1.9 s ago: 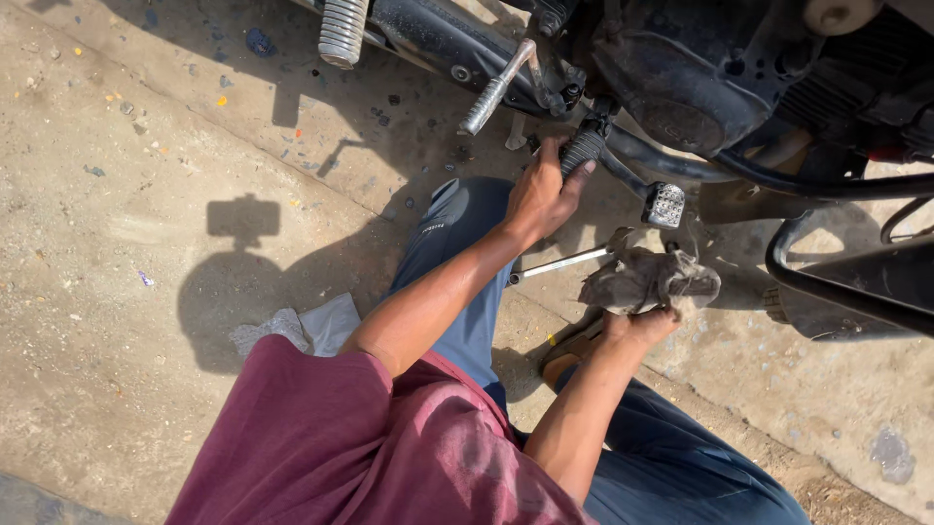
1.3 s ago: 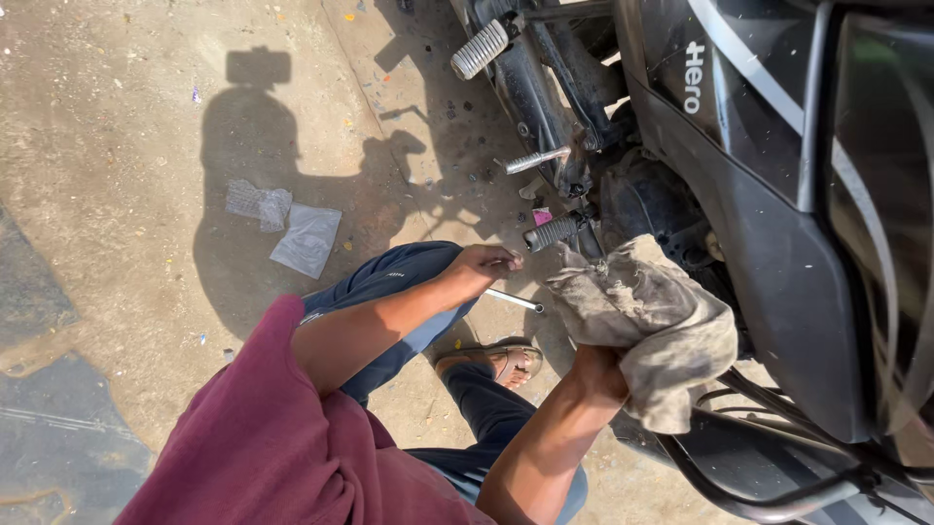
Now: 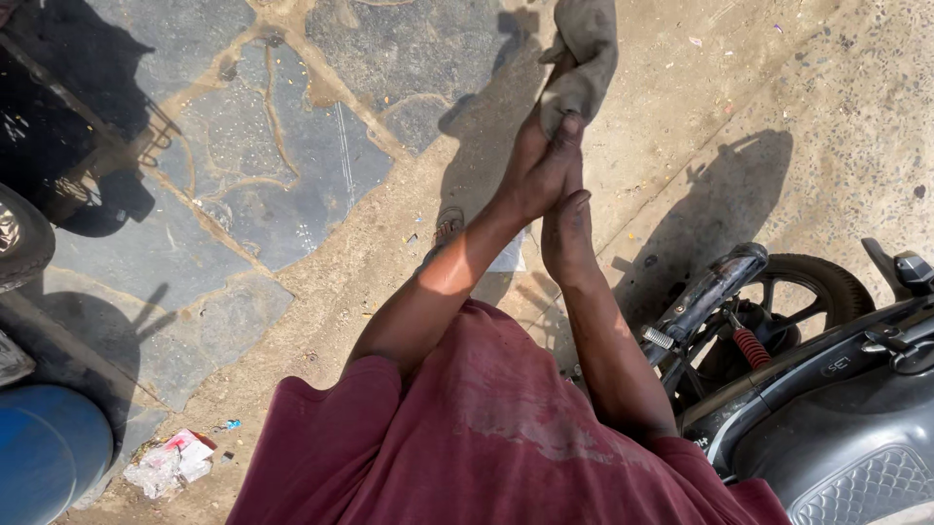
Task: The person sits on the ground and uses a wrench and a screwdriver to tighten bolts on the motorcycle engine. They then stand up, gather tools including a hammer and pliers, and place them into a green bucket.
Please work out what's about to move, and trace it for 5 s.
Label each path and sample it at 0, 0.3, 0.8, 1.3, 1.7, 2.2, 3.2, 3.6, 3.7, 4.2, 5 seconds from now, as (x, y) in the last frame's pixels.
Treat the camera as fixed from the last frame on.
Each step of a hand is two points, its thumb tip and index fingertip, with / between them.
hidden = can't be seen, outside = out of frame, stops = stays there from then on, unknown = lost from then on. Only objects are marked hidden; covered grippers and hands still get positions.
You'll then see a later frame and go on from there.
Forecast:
grey cleaning rag: (581, 61) outside outside outside outside outside outside outside outside outside outside
left hand: (576, 114)/(585, 81) (528, 47)/(554, 58) outside outside outside outside outside outside outside outside outside
right hand: (592, 185)/(572, 120) (549, 44)/outside outside outside outside outside outside outside outside outside outside

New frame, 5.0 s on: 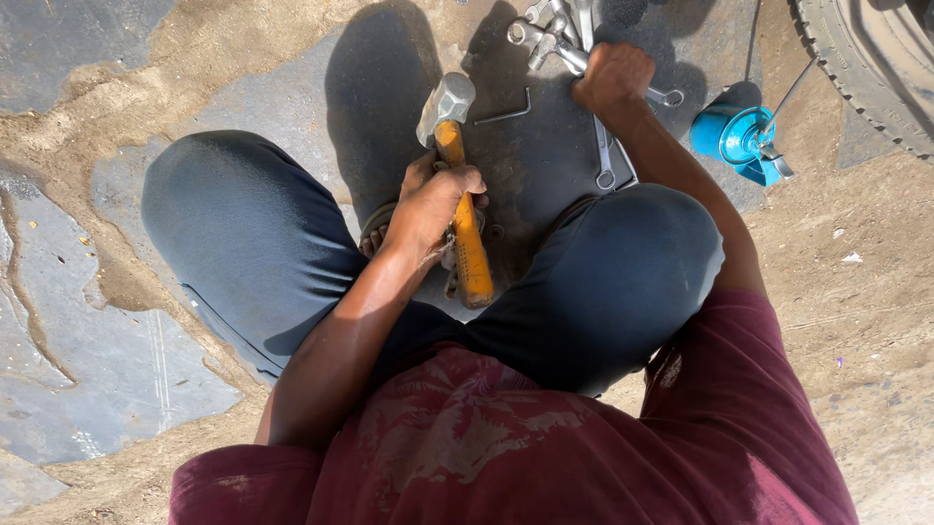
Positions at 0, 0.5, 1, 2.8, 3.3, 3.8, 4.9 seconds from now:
grey cleaning rag: (450, 260) (455, 179) (460, 106) (455, 117) hidden hidden outside
hammer with orange handle: (460, 193) (481, 115) (490, 119) (489, 133) (553, 148) (559, 177) (189, 404)
bunch of wrenches and green-handled pliers: (591, 73) (610, 94) (630, 111) (590, 165) (588, 161) (617, 178) hidden
left hand: (477, 175)/(472, 169) (502, 123)/(491, 78) (512, 117)/(481, 87) (508, 147)/(473, 123) (585, 152)/(558, 139) outside outside
right hand: (577, 85)/(596, 74) (586, 94)/(606, 73) (599, 84)/(602, 67) (595, 121)/(600, 119) (576, 134)/(582, 125) (583, 145)/(577, 138) outside

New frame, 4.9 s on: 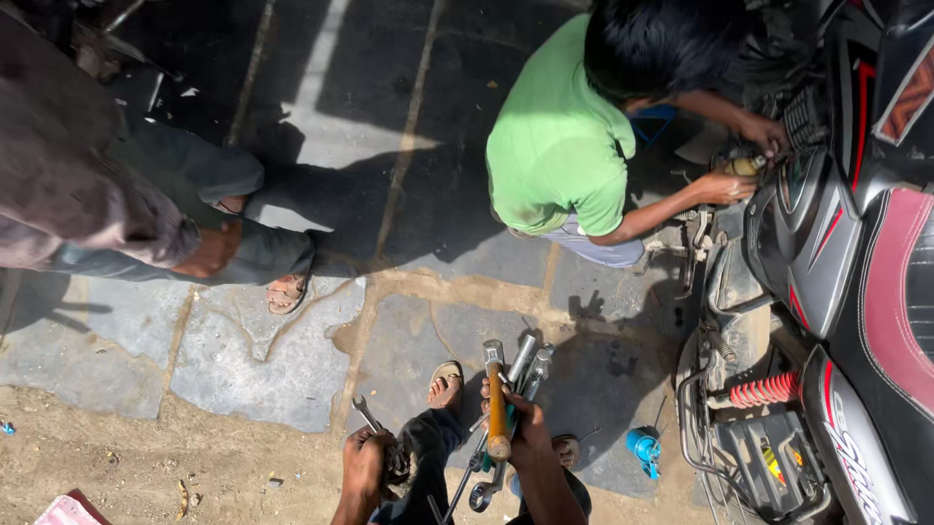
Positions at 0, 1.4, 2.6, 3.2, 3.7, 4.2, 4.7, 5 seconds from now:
grey cleaning rag: (394, 464) outside outside hidden hidden hidden hidden hidden
hammer with orange handle: (496, 400) outside outside outside outside outside outside outside
bunch of wrenches and green-handled pliers: (511, 408) outside outside outside outside outside outside outside
steel open-end spanner: (371, 420) outside outside outside outside outside outside outside
left hand: (387, 437)/(391, 441) outside outside outside outside outside outside outside
right hand: (509, 391)/(487, 382) outside outside outside outside outside outside outside

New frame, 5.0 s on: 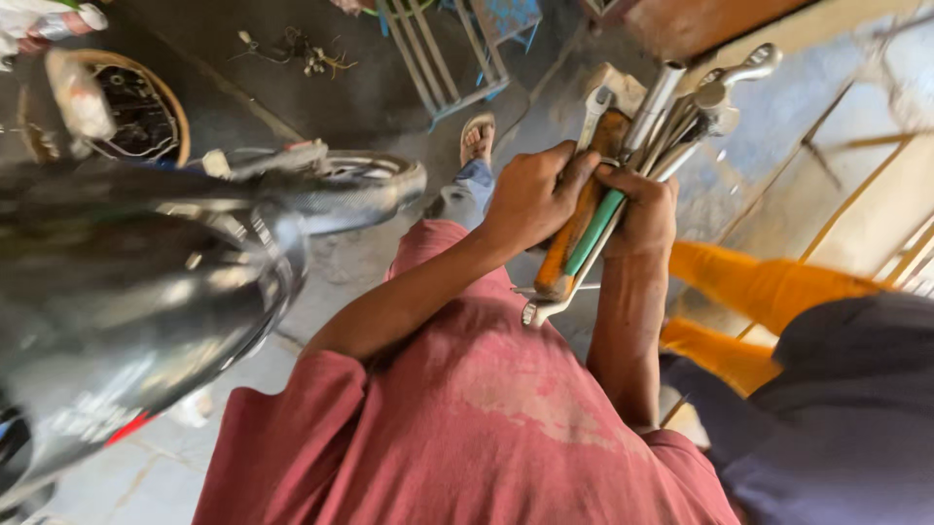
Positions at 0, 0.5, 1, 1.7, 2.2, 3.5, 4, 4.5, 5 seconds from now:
grey cleaning rag: hidden outside hidden hidden outside hidden hidden hidden (240, 32)
hammer with orange handle: (582, 190) outside hidden hidden hidden hidden hidden hidden hidden
bunch of wrenches and green-handled pliers: (630, 178) outside outside outside hidden hidden hidden hidden hidden
steel open-end spanner: (591, 124) outside outside hidden hidden hidden hidden hidden hidden
tangle of wire scraps: (304, 55) (304, 55) (304, 55) (304, 55) hidden (88, 13) hidden hidden hidden
left hand: (592, 156)/(573, 170) outside outside outside outside (49, 19)/(39, 21) outside outside outside
right hand: (610, 175)/(614, 141) outside outside outside outside outside outside outside (237, 5)/(235, 32)

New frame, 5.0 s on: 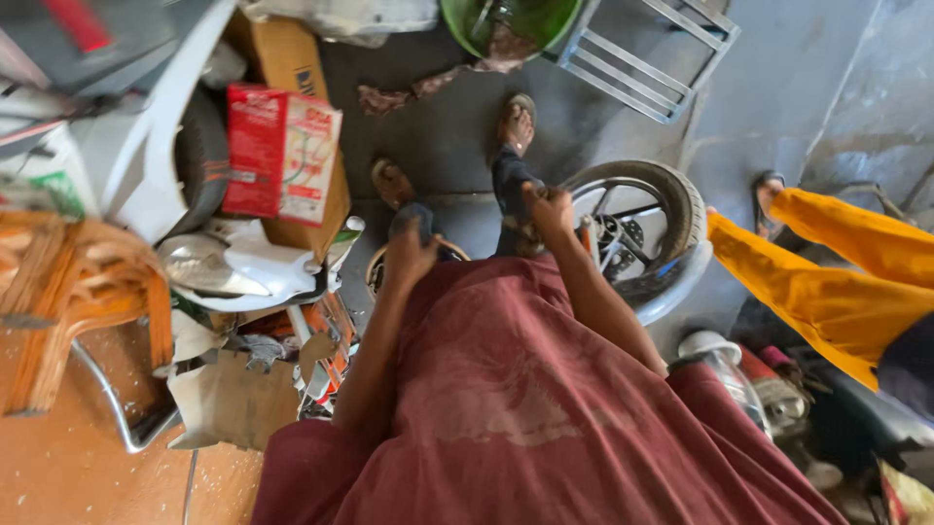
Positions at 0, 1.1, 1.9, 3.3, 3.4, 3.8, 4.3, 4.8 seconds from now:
grey cleaning rag: (537, 201) (613, 165) (610, 137) (753, 128) (759, 131) (557, 104) (654, 63) (750, 22)
slatted metal stool: (648, 50) (648, 50) (648, 50) (650, 58) (646, 66) (449, 170) (411, 169) hidden
long pinkish-brown cloth strip: (435, 80) (459, 105) (360, 141) stops
left hand: (440, 234)/(418, 212) (480, 120)/(476, 122) (465, 68)/(442, 70) (621, 39)/(613, 57) (615, 47)/(608, 64) (432, 230)/(442, 228) (394, 218)/(393, 224) (560, 119)/(545, 120)
right hand: (524, 185)/(528, 200) (607, 159)/(607, 156) (613, 113)/(611, 113) (760, 88)/(757, 98) (764, 94)/(763, 103) (546, 110)/(550, 93) unknown

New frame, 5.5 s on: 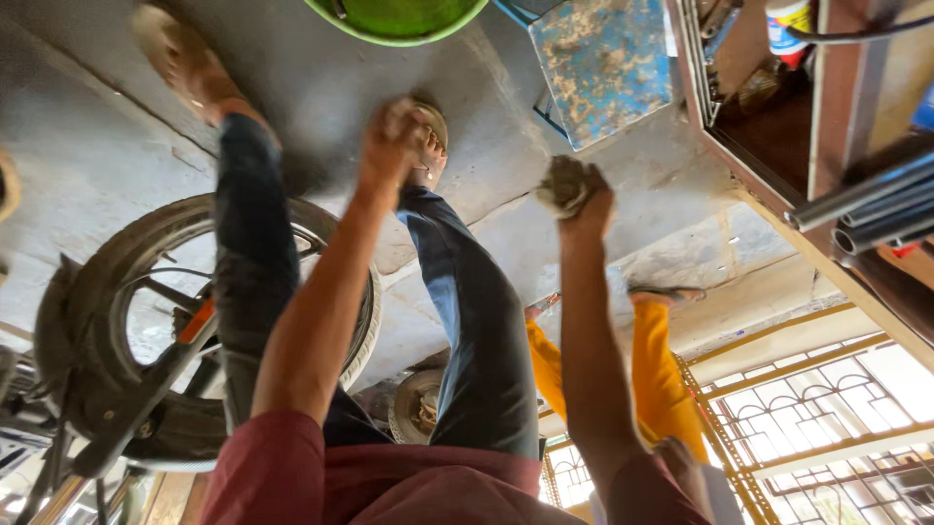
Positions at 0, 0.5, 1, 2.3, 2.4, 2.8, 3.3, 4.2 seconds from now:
grey cleaning rag: (563, 187) (544, 161) (437, 22) outside outside outside outside outside
left hand: (422, 122)/(414, 99) (507, 263)/(520, 226) (592, 143)/(637, 4) outside outside outside outside outside
right hand: (608, 155)/(589, 135) (529, 269)/(526, 215) outside/(586, 453) outside outside outside outside outside

